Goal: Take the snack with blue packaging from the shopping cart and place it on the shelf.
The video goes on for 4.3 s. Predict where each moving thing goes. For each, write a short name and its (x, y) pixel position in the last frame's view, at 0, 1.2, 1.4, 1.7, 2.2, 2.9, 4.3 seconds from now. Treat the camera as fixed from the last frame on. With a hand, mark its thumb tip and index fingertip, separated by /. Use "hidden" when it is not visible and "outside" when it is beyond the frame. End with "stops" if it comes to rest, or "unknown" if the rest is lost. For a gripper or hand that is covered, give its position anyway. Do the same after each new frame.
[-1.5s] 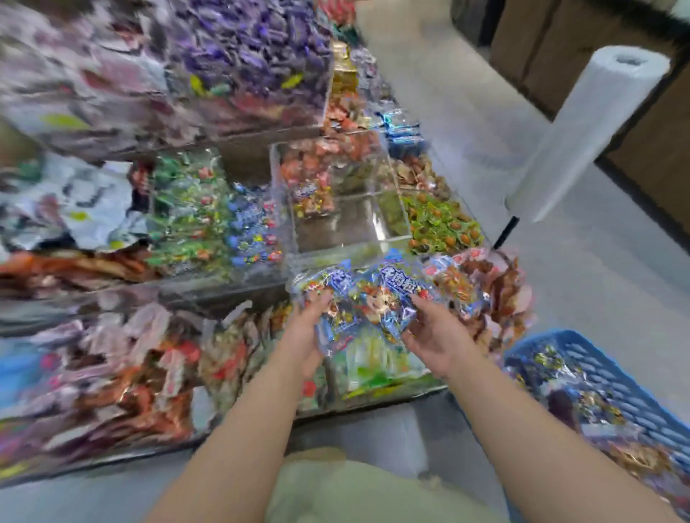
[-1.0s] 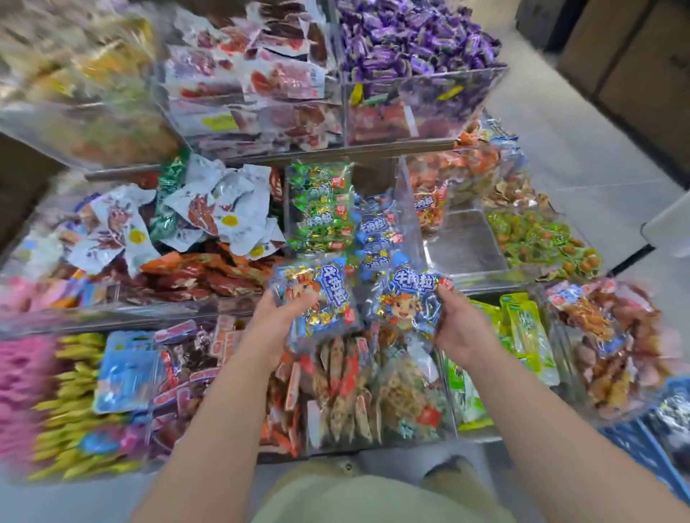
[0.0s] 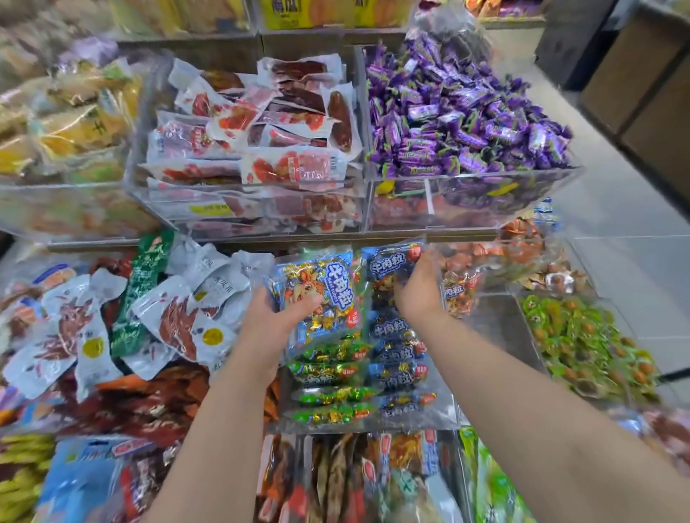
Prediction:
blue beef snack packet: (392, 270) (403, 259) (403, 259) hidden hidden hidden hidden
blue beef snack packet: (319, 297) (335, 296) (357, 299) (416, 278) (389, 274) (387, 279) hidden
blue beef snack packet: hidden hidden (308, 303) (324, 312) (328, 322) (328, 319) (402, 281)
left hand: (323, 297)/(303, 277) (342, 296)/(317, 278) (357, 297)/(329, 278) (320, 284)/(308, 280) (328, 297)/(317, 289) (323, 291)/(316, 286) (375, 338)/(353, 291)
right hand: (397, 280)/(429, 249) (378, 269)/(373, 278) (364, 303)/(380, 286) (428, 282)/(437, 253) (408, 279)/(383, 255) (399, 278)/(360, 246) (410, 293)/(411, 255)

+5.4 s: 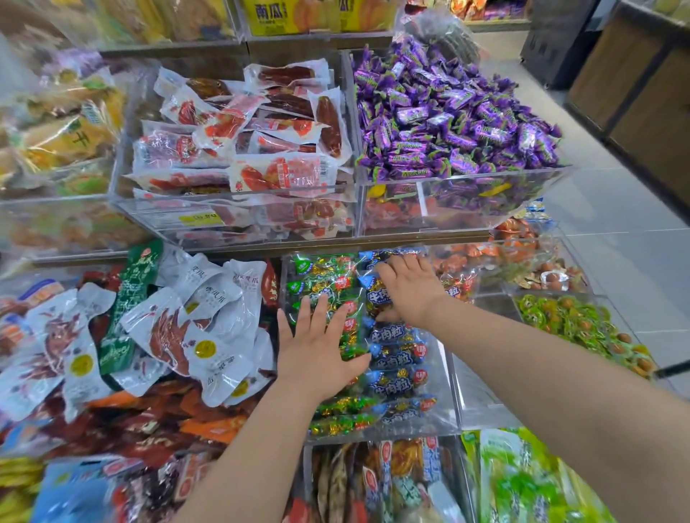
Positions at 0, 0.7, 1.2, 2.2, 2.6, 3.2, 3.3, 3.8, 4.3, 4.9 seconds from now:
left hand: (368, 348)/(345, 295) (367, 348)/(346, 295) (368, 347)/(346, 294) (413, 378)/(400, 354) outside outside outside outside outside outside
right hand: (376, 308)/(377, 263) (382, 297)/(397, 270) (392, 299)/(376, 258) (457, 389)/(449, 364) outside outside outside outside outside outside

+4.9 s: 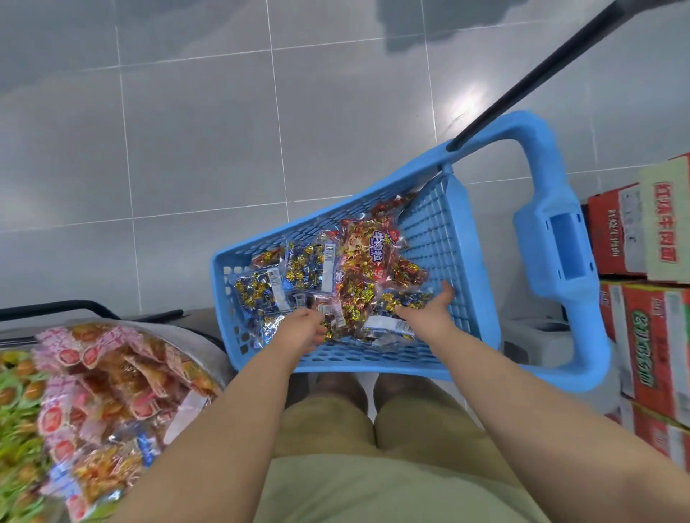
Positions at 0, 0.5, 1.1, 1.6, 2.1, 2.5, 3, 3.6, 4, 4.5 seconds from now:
blue beef snack packet: (397, 315) (359, 314) (273, 314) (246, 318) (257, 321) hidden hidden hidden hidden hidden
blue beef snack packet: (313, 266) (313, 266) (313, 266) (309, 276) (270, 292) (229, 308) (194, 308) (219, 321) (185, 404) outside
blue beef snack packet: (262, 291) (262, 291) (262, 291) (262, 291) (264, 293) (265, 295) (267, 297) (265, 268) (217, 335) outside
left hand: (321, 314)/(322, 320) (342, 298)/(333, 301) (272, 305)/(279, 300) (238, 313)/(234, 310) (241, 300)/(255, 298) (223, 294)/(217, 289) (194, 293)/(171, 295) (202, 299)/(185, 298) (157, 391)/(122, 395) outside
right hand: (394, 304)/(439, 287) (356, 316)/(359, 295) (297, 292)/(291, 280) (313, 271)/(328, 243) (306, 287)/(288, 280) (290, 312)/(252, 295) (267, 292)/(286, 271) (278, 249)/(281, 230) (214, 343)/(222, 295) outside

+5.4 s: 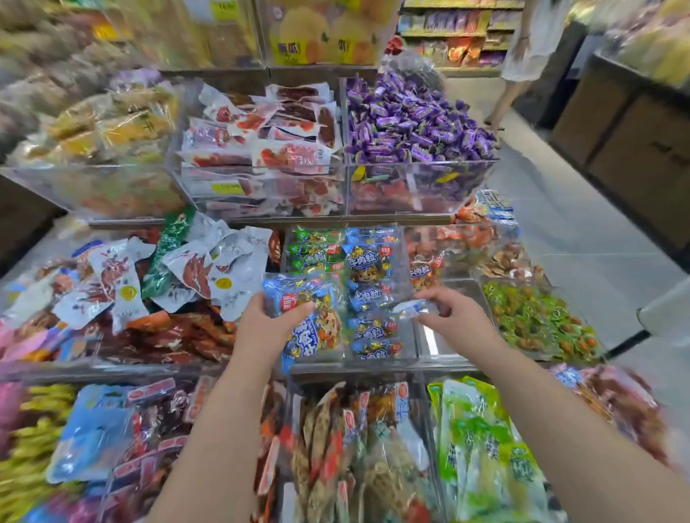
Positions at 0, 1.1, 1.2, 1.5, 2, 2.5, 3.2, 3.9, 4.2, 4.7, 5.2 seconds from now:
blue beef snack packet: hidden hidden hidden hidden hidden hidden hidden (336, 283) (318, 270) (310, 265) (311, 268)
blue beef snack packet: (306, 318) (306, 293) (305, 291) (306, 288) (306, 281) (308, 283) (350, 283) (376, 280) (383, 275) (375, 272) (368, 269)
blue beef snack packet: (411, 310) (360, 278) (351, 278) (353, 281) (365, 267) (364, 277) hidden hidden hidden hidden hidden
left hand: (315, 297)/(283, 284) (307, 268)/(292, 266) (307, 269)/(293, 266) (311, 259)/(287, 261) (304, 261)/(290, 258) (307, 261)/(294, 257) (353, 251)/(341, 255) (357, 275)/(339, 264) (326, 266)/(313, 257) (317, 262)/(304, 253) (317, 264)/(304, 256)
right hand: (412, 314)/(411, 298) (363, 302)/(377, 275) (350, 300)/(370, 279) (339, 306)/(335, 238) (373, 260)/(364, 250) (360, 276)/(353, 230) (352, 285)/(347, 233) (370, 297)/(377, 231) (378, 284)/(389, 261) (388, 280)/(394, 254) (390, 264)/(389, 248)

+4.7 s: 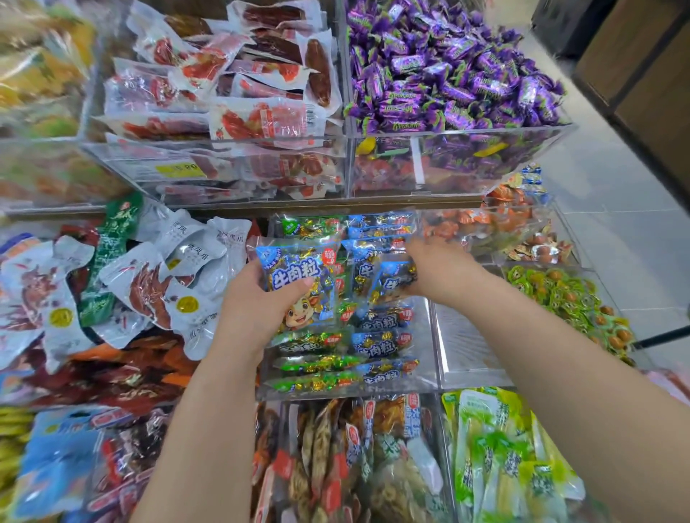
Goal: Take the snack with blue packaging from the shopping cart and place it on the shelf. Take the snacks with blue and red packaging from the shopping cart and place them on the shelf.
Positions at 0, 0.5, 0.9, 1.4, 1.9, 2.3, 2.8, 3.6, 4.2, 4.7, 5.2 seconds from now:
blue beef snack packet: (302, 286) (303, 288) (300, 288) (311, 287) (323, 283) (379, 291) stops
blue beef snack packet: (386, 275) (376, 273) (369, 278) (372, 283) (372, 283) hidden hidden hidden hidden hidden hidden
left hand: (311, 277)/(293, 266) (311, 277)/(293, 269) (310, 279)/(285, 274) (317, 274)/(299, 258) (325, 288)/(320, 262) (384, 298)/(379, 273) (340, 303)/(337, 309) (376, 299)/(359, 240) (362, 308)/(317, 260) (403, 350)/(403, 331) outside
right hand: (403, 289)/(409, 251) (407, 270)/(404, 245) (368, 283)/(381, 248) (377, 292)/(368, 237) (368, 312)/(358, 243) (392, 295)/(386, 260) (389, 284)/(384, 265) (390, 293)/(382, 249) (355, 306)/(367, 239) (449, 354)/(439, 344) outside

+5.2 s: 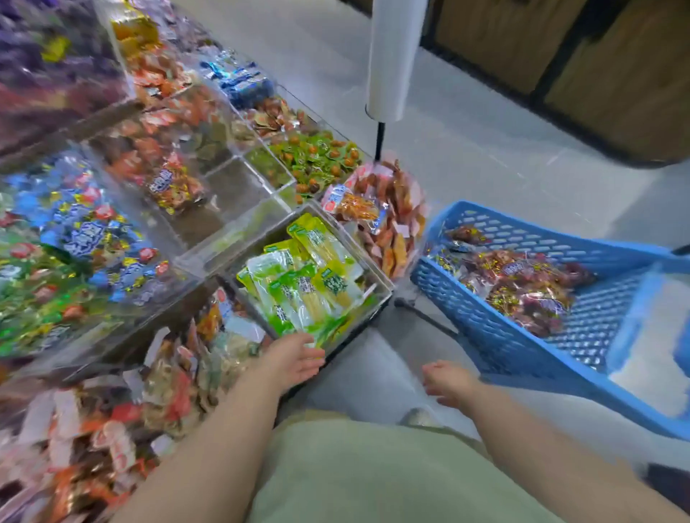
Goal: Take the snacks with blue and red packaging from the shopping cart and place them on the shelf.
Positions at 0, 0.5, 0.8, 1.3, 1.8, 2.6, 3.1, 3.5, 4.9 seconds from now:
blue beef snack packet: hidden (450, 264) (450, 264) (450, 264) (450, 264) (459, 263) (473, 269) (466, 255) (445, 230)
blue beef snack packet: hidden hidden hidden hidden hidden hidden (491, 310) (510, 296) (463, 243)
left hand: (312, 339)/(318, 345) (423, 335)/(430, 340) (463, 293)/(467, 296) (473, 226)/(480, 225) (450, 250)/(450, 253) (457, 272)/(460, 251) (476, 266)/(471, 265) (467, 256)/(466, 247) (447, 229)/(438, 217)
right hand: (427, 376)/(422, 384) (542, 404)/(544, 405) (564, 357)/(567, 358) (550, 286)/(553, 282) (476, 277)/(468, 286) (467, 258)/(470, 263) (495, 315)/(501, 328) (524, 295)/(517, 299) (466, 246)/(463, 239)

